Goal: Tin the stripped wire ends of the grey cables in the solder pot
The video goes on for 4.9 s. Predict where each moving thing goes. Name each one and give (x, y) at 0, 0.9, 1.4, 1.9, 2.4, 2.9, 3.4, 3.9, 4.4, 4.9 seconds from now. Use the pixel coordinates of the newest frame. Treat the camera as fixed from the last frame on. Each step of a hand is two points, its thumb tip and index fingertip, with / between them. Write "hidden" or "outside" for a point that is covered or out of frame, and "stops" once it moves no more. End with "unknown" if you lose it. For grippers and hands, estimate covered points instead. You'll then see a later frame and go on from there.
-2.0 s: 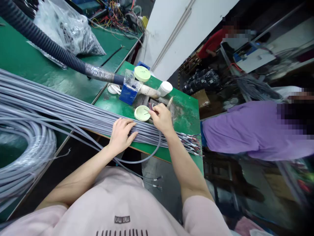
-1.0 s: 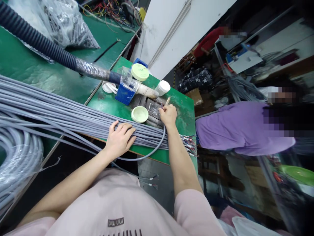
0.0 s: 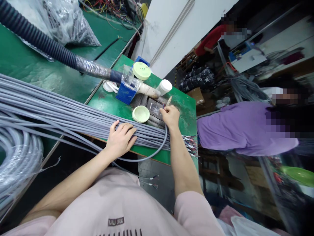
grey cable with stripped wire ends: (140, 160) (141, 175) (142, 195) (142, 193) (137, 163) (142, 158) (143, 156) (145, 156) (139, 181) (140, 182)
left hand: (136, 136)/(137, 129) (137, 137)/(138, 130) (136, 137)/(138, 130) (137, 137)/(138, 130) (136, 137)/(137, 130) (136, 137)/(138, 129) (135, 136)/(138, 129) (135, 136)/(138, 129) (144, 145)/(143, 139) (148, 151)/(146, 139)
right hand: (161, 110)/(163, 114) (158, 132)/(161, 141) (164, 144)/(167, 154) (164, 142)/(165, 152) (146, 114)/(152, 119) (152, 110)/(158, 115) (159, 110)/(162, 113) (162, 109)/(166, 113) (143, 140)/(146, 149) (152, 155)/(151, 139)

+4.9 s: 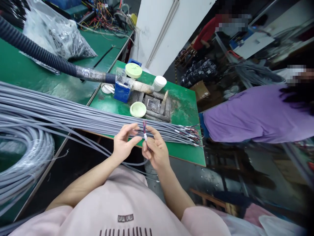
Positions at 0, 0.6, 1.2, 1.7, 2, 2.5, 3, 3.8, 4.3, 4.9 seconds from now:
grey cable with stripped wire ends: (137, 165) (139, 166) (137, 166) (136, 167) (136, 171) (138, 169) (137, 169) (141, 173) (135, 159) (134, 157)
left hand: (142, 137)/(140, 127) (143, 144)/(144, 143) (141, 145)/(140, 144) (135, 139)/(135, 139) (135, 140)/(137, 139) (141, 142)/(141, 143) (137, 136)/(138, 136) (139, 142)/(145, 137) (135, 139)/(141, 132) (135, 138)/(141, 132)
right hand: (146, 140)/(146, 128) (144, 133)/(144, 135) (143, 137)/(144, 138) (143, 140)/(140, 141) (146, 142)/(141, 139) (140, 131)/(141, 133) (144, 132)/(141, 128) (169, 96)/(166, 97) (146, 97)/(145, 98) (145, 96)/(144, 98)

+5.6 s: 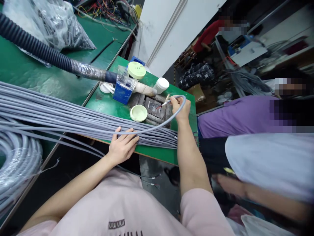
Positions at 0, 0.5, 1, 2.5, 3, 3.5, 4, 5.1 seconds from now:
grey cable with stripped wire ends: (142, 132) (141, 132) (149, 185) (142, 185) (141, 179) (141, 174) (146, 164) (142, 155)
left hand: (135, 143)/(140, 138) (135, 143)/(140, 138) (149, 164)/(153, 159) (147, 155)/(144, 156) (148, 156)/(145, 157) (149, 155)/(145, 156) (146, 147)/(147, 144) (141, 142)/(145, 138)
right hand: (172, 97)/(170, 98) (169, 97)/(167, 99) (166, 155)/(164, 152) (147, 168)/(146, 165) (148, 156)/(148, 160) (150, 151)/(149, 154) (167, 126)/(170, 132) (158, 109)/(161, 112)

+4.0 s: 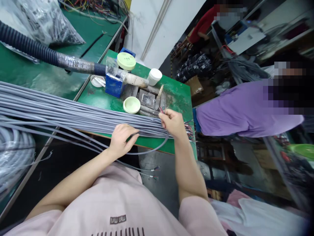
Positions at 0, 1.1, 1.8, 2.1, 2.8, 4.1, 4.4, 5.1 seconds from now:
grey cable with stripped wire ends: (140, 153) (138, 146) (139, 155) (144, 164) (146, 170) (146, 178) (138, 174) hidden
left hand: (138, 136)/(140, 133) (134, 133)/(138, 128) (134, 134)/(138, 130) (134, 134)/(138, 131) (135, 134)/(138, 131) (135, 135)/(137, 132) (136, 136)/(137, 135) (145, 153)/(145, 146)
right hand: (158, 115)/(162, 121) (152, 101)/(154, 103) (151, 119)/(154, 129) (161, 133)/(163, 143) (168, 145)/(165, 153) (178, 156)/(178, 158) (176, 165)/(179, 166) (168, 157)/(158, 156)

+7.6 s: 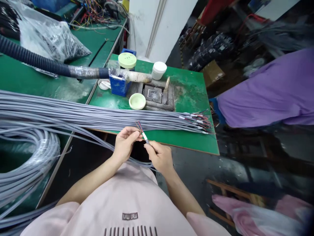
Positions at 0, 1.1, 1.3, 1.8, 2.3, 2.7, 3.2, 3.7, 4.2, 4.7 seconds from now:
grey cable with stripped wire ends: (138, 163) (137, 159) (136, 159) (137, 170) (138, 161) (136, 144) (138, 142) (142, 138) (146, 135) (146, 136)
left hand: (139, 132)/(138, 131) (138, 129)/(133, 129) (136, 128)/(133, 127) (141, 142)/(145, 142) (146, 141)/(145, 141) (131, 122)/(130, 117) stops
right hand: (146, 144)/(146, 153) (143, 144)/(144, 152) (142, 143)/(144, 151) (144, 138)/(141, 145) (147, 138)/(146, 139) (148, 109)/(150, 114) (140, 100)/(141, 102) (150, 92)/(150, 96) (159, 91)/(159, 92) (158, 91)/(158, 92)

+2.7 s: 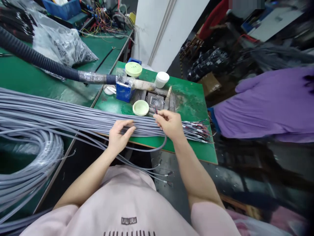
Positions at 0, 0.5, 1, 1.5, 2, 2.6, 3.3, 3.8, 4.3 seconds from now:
grey cable with stripped wire ends: (140, 150) (140, 148) (143, 144) (147, 140) (146, 141) (147, 142) (137, 164) (138, 167) (139, 170)
left hand: (135, 128)/(134, 123) (132, 130)/(134, 125) (132, 130)/(134, 125) (133, 129)/(134, 124) (133, 128)/(134, 124) (133, 129)/(134, 124) (137, 133)/(137, 132) (143, 141)/(144, 140) (144, 146)/(144, 147)
right hand: (153, 116)/(154, 121) (143, 106)/(144, 109) (153, 100)/(154, 103) (161, 99)/(162, 100) (161, 99)/(161, 100) (162, 99)/(163, 102) (140, 135)/(140, 136) (143, 144)/(143, 131) (142, 133)/(142, 141)

